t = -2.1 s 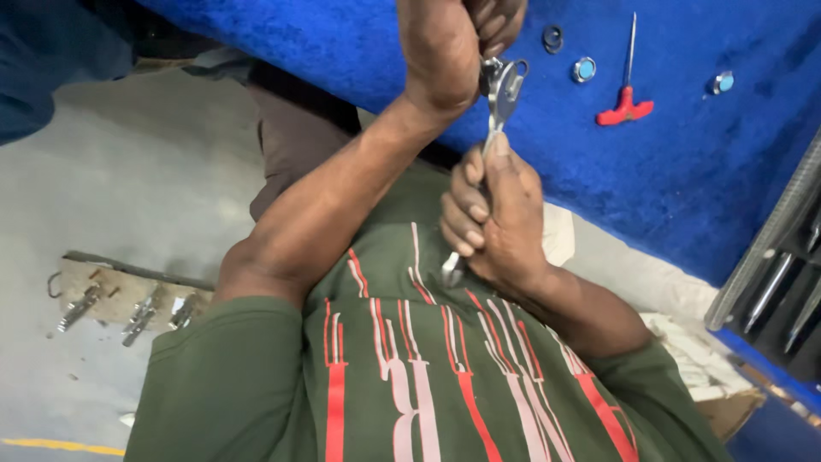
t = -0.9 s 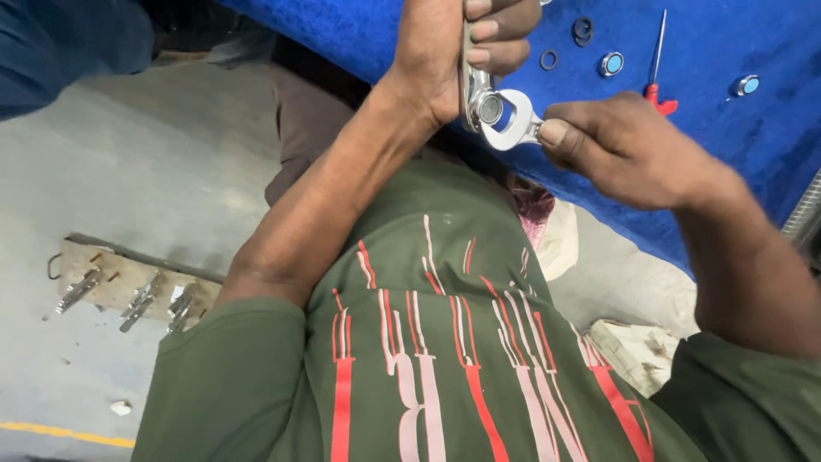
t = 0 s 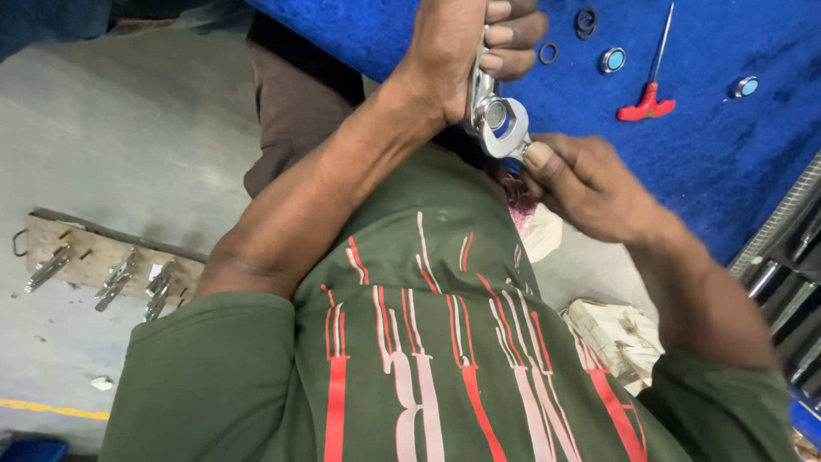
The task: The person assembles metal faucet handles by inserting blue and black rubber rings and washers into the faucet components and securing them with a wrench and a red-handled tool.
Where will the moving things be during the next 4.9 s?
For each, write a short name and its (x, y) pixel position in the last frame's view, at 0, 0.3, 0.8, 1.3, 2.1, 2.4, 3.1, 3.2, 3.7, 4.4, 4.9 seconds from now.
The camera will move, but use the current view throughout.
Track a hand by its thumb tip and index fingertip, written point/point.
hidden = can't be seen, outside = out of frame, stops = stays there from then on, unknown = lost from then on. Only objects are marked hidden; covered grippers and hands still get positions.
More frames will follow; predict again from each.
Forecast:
chrome L-shaped faucet body: (480, 62) (490, 64) outside outside outside outside outside outside outside (526, 120) (554, 138)
silver open-ended wrench: (545, 169) (504, 163) (552, 155) (778, 290) (513, 146) (507, 155) (512, 125) (528, 101) (527, 45) (535, 47) (535, 47)
left hand: outside/(484, 5) outside/(473, 16) outside outside outside outside outside outside outside/(385, 8) (453, 59)/(482, 112) (498, 149)/(514, 132)
right hand: (531, 148)/(534, 185) (518, 139)/(501, 185) (548, 137)/(527, 165) (642, 187)/(643, 139) (509, 141)/(495, 125) (506, 139)/(492, 175) (504, 113)/(505, 133) (518, 96)/(525, 101) (531, 62)/(536, 42) (546, 159)/(587, 98) (589, 175)/(632, 137)

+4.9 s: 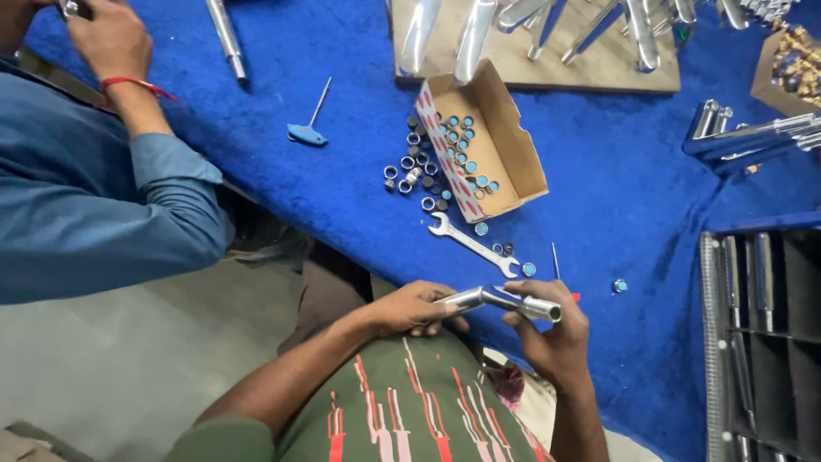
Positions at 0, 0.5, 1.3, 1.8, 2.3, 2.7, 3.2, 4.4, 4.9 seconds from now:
chrome L-shaped faucet body: (485, 296) (482, 290) (574, 232) outside outside outside outside hidden hidden
left hand: (454, 308)/(468, 302) (460, 306)/(477, 313) (531, 245)/(553, 234) (362, 205)/(360, 201) (360, 215)/(358, 208) (361, 217)/(359, 210) (360, 221)/(359, 214) (371, 213)/(369, 210) (375, 179)/(373, 180)
right hand: (504, 313)/(516, 285) (486, 308)/(490, 282) (588, 230)/(594, 199) outside outside outside outside (421, 23)/(425, 2) (550, 138)/(548, 132)

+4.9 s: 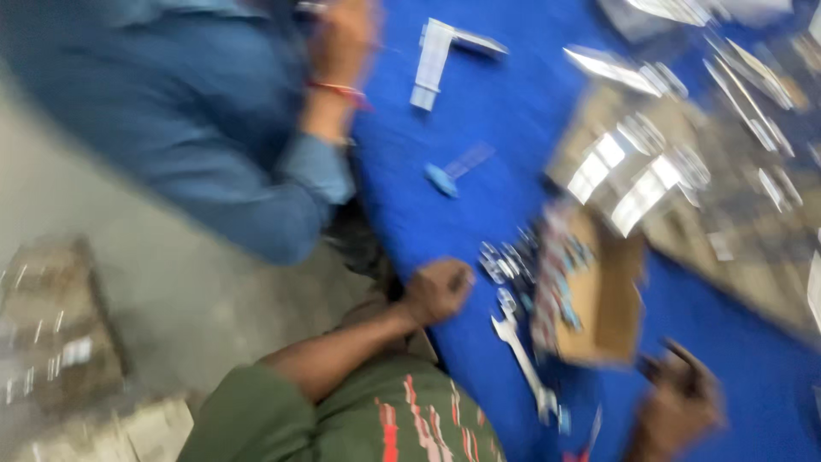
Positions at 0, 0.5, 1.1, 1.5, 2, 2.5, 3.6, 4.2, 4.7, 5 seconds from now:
chrome L-shaped faucet body: hidden hidden hidden hidden outside (584, 453) (464, 276) (490, 306) (498, 320) (499, 322)
left hand: (469, 275)/(465, 273) (450, 272)/(445, 268) (439, 276)/(433, 274) (441, 286)/(437, 282) (458, 292)/(454, 287) (537, 423)/(567, 378) (455, 244)/(469, 279) (494, 273)/(499, 299) (505, 287)/(507, 314) (505, 288)/(508, 316)
right hand: (667, 350)/(666, 341) outside outside outside outside outside/(607, 447) (622, 286)/(618, 278) (507, 385)/(514, 365) (503, 389)/(503, 370) (502, 382)/(500, 371)

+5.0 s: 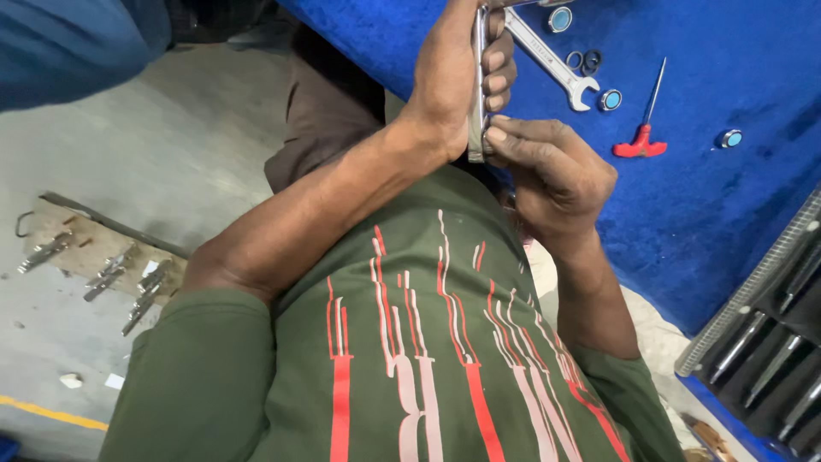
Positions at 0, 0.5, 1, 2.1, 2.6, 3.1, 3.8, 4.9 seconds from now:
silver open-ended wrench: (548, 59) (548, 59) (548, 59) (564, 108) (765, 265) (573, 158) (518, 165) (539, 176)
chrome L-shaped faucet body: (480, 51) (476, 45) (468, 47) outside (441, 3) outside outside outside
chrome aerator with blue insert: (489, 141) (483, 134) hidden (473, 77) (483, 70) (493, 85) (507, 81) (492, 87)
left hand: outside/(491, 31) outside/(487, 25) outside/(480, 26) outside outside outside outside outside
right hand: (506, 144)/(498, 133) (488, 116)/(499, 124) (487, 100)/(491, 123) (541, 126)/(569, 73) (543, 191)/(576, 157) (558, 154)/(586, 99) (522, 154)/(498, 179) (545, 178)/(513, 186)

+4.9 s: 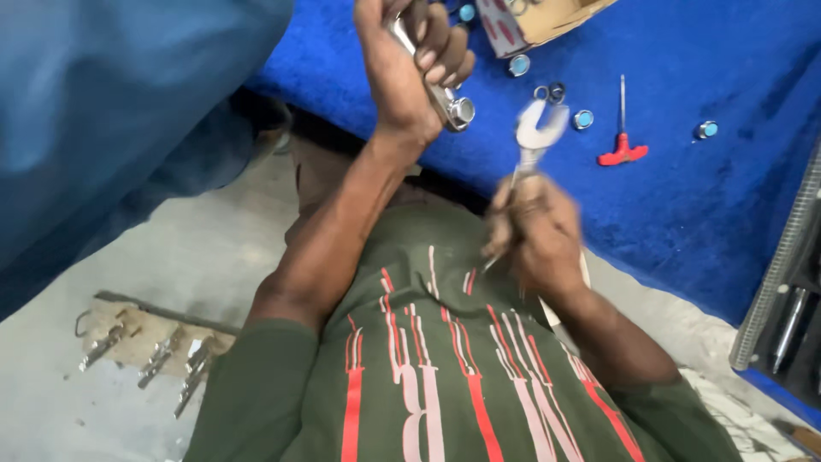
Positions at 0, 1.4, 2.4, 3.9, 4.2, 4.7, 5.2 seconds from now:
silver open-ended wrench: (521, 180) (550, 174) (541, 169) (513, 214) (513, 228) (510, 198) (523, 210)
chrome L-shaped faucet body: (407, 36) (421, 50) (454, 71) (446, 85) (453, 116) (462, 125) (435, 72)
chrome aerator with blue insert: (463, 110) (461, 106) (473, 137) (470, 174) (457, 215) (460, 219) (488, 124)
left hand: outside/(410, 46) outside/(415, 31) (458, 8)/(465, 43) (429, 27)/(454, 81) (442, 68)/(455, 134) (455, 79)/(465, 140) (389, 19)/(438, 73)
right hand: (525, 180)/(499, 193) (547, 167)/(529, 177) (524, 158)/(529, 185) (501, 203)/(511, 232) (495, 228)/(508, 232) (512, 202)/(523, 198) (537, 200)/(517, 229)

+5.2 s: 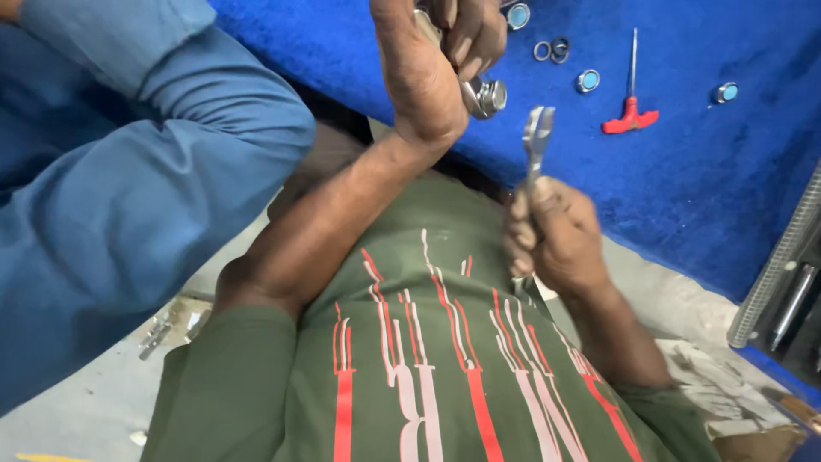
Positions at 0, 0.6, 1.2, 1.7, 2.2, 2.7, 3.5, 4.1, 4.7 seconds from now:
silver open-ended wrench: (530, 193) (507, 194) (533, 193) (524, 193) (566, 217) (711, 93) (701, 107) stops
chrome L-shaped faucet body: (434, 32) (462, 24) (444, 27) (433, 46) (482, 76) (428, 44) (417, 48) (405, 42) (377, 32)
chrome aerator with blue insert: (494, 95) (517, 102) (512, 122) (508, 124) (493, 193) (476, 129) (500, 121) (545, 87) (543, 89)
left hand: outside/(438, 34) (399, 7)/(459, 64) outside/(448, 61) outside/(431, 55) (463, 19)/(481, 96) outside/(437, 39) outside/(425, 41) outside/(412, 41) outside/(385, 42)
right hand: (545, 181)/(522, 213) (512, 168)/(482, 200) (526, 174)/(516, 212) (512, 183)/(501, 219) (543, 209)/(548, 211) (712, 102)/(711, 104) (510, 118)/(498, 105) (550, 81)/(554, 74) (551, 87)/(554, 80)

